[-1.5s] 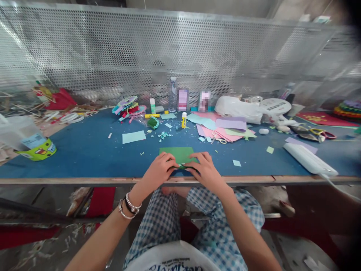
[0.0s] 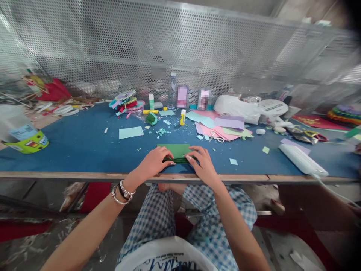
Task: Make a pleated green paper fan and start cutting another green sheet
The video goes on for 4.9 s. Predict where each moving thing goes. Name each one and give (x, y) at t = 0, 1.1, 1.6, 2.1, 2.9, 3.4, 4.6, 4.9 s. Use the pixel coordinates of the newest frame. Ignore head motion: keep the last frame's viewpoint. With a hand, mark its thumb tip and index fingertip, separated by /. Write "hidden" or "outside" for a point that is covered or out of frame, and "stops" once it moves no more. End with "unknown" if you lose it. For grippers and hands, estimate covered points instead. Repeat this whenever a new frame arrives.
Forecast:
green paper sheet: (176, 153) (175, 179) (175, 175) (176, 176) (175, 176) (177, 177) (174, 171) (176, 176)
left hand: (175, 164)/(172, 160) (174, 160)/(173, 163) (165, 159)/(166, 161) (154, 171)/(164, 166) (165, 164)/(170, 162) (169, 169)/(172, 162) (172, 180)/(176, 163) (172, 177)/(175, 163)
right hand: (190, 156)/(187, 156) (186, 162)/(183, 160) (189, 159)/(184, 159) (197, 168)/(185, 164) (189, 165)/(183, 166) (192, 168)/(183, 165) (177, 178)/(172, 160) (182, 179)/(180, 163)

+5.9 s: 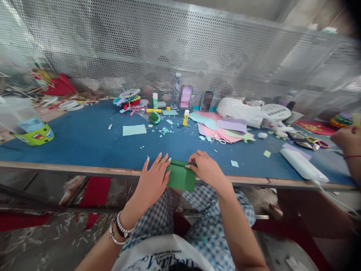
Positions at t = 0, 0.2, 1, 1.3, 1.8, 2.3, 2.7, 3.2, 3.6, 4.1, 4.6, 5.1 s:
green paper sheet: (179, 176) (178, 177) (175, 154) (179, 154) (179, 153) (180, 167) (178, 171) (178, 172) (176, 170) (177, 170) (179, 171) (180, 171)
left hand: (169, 171)/(172, 162) (171, 164)/(174, 158) (173, 161)/(175, 160) (173, 156)/(174, 156) (177, 162)/(173, 159) (174, 155)/(172, 160) (175, 159)/(175, 162) (175, 162)/(174, 163) (160, 161)/(164, 160) (161, 171)/(165, 166) (173, 163)/(173, 159) (174, 163)/(175, 163)
right hand: (190, 165)/(191, 164) (190, 164)/(187, 161) (187, 161)/(182, 161) (186, 155)/(187, 157) (186, 156)/(188, 159) (199, 147)/(188, 150) (185, 159)/(181, 157) (185, 160)/(185, 162) (192, 161)/(186, 161) (188, 162)/(188, 165) (187, 164)/(185, 163) (187, 164)/(184, 163)

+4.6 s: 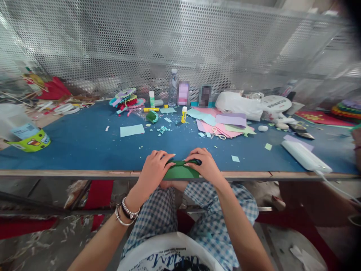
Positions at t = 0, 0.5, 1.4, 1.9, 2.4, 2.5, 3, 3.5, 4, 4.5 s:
green paper sheet: (179, 170) (181, 169) (180, 156) (181, 156) (181, 156) (180, 155) (181, 155) (181, 163) stops
left hand: (173, 163)/(173, 158) (174, 162)/(175, 162) (174, 160)/(175, 159) (175, 156)/(175, 157) (175, 158)/(174, 158) (175, 161)/(174, 158) (175, 156)/(174, 157) (176, 157)/(174, 159) (163, 162)/(171, 159) (160, 173)/(171, 165)
right hand: (187, 162)/(185, 162) (187, 162)/(184, 161) (190, 160)/(188, 161) (188, 156)/(190, 158) (189, 156)/(189, 156) (191, 156)/(187, 156) (189, 158)/(188, 158) (189, 157)/(186, 157) (199, 161)/(189, 161) (192, 161)/(188, 161)

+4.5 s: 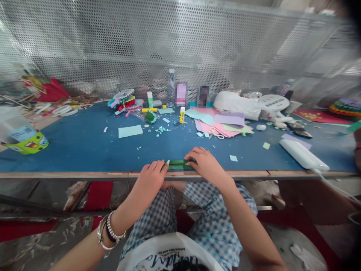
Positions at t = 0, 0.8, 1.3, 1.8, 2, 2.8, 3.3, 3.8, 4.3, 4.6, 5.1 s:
left hand: (158, 173)/(169, 166) (182, 166)/(184, 157) (190, 178)/(188, 156) (187, 181)/(190, 158) (183, 181)/(187, 158) (175, 164)/(173, 163) (172, 160)/(172, 159) (170, 161)/(170, 162) (174, 168)/(171, 162) (173, 159)/(172, 161) (169, 165)/(169, 163)
right hand: (190, 161)/(186, 161) (191, 162)/(186, 165) (191, 161)/(187, 162) (192, 162)/(187, 162) (193, 164)/(187, 162) (190, 163)/(188, 163) (191, 158)/(186, 160) (190, 160)/(188, 161) (189, 164)/(188, 162) (189, 160)/(184, 161) (182, 171)/(180, 163)

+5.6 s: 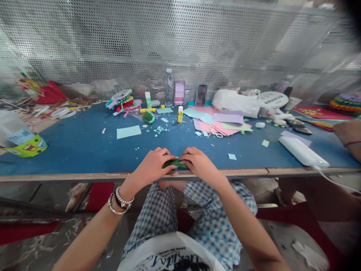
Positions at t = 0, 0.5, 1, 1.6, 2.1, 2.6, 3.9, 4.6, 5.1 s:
green paper sheet: (176, 163) (179, 163) (174, 163) (173, 166) (170, 160) (165, 150) hidden (173, 118) (176, 119)
small white-handled scissors: (217, 132) (217, 132) (217, 132) (217, 132) (217, 132) (217, 132) (192, 113) (183, 125) (184, 127)
left hand: (175, 166)/(177, 159) (174, 163)/(172, 163) (158, 162)/(162, 163) (163, 182)/(163, 167) (186, 179)/(186, 174) (182, 135)/(181, 144) unknown
right hand: (183, 161)/(179, 162) (187, 161)/(186, 162) (192, 161)/(188, 164) (192, 175)/(187, 171) (194, 175)/(187, 176) (220, 125)/(210, 119) (190, 114)/(190, 116) (184, 131)/(186, 128) (185, 131)/(187, 129)

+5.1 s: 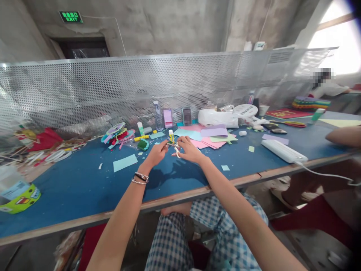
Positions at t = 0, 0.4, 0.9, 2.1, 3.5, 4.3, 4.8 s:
left hand: (167, 146)/(170, 148) (167, 146)/(168, 151) (167, 145)/(170, 148) (183, 157)/(190, 157) (167, 141)/(169, 142) stops
right hand: (177, 153)/(179, 151) (177, 153)/(179, 154) (176, 152)/(178, 155) (177, 144)/(174, 148) (178, 148)/(176, 148) stops

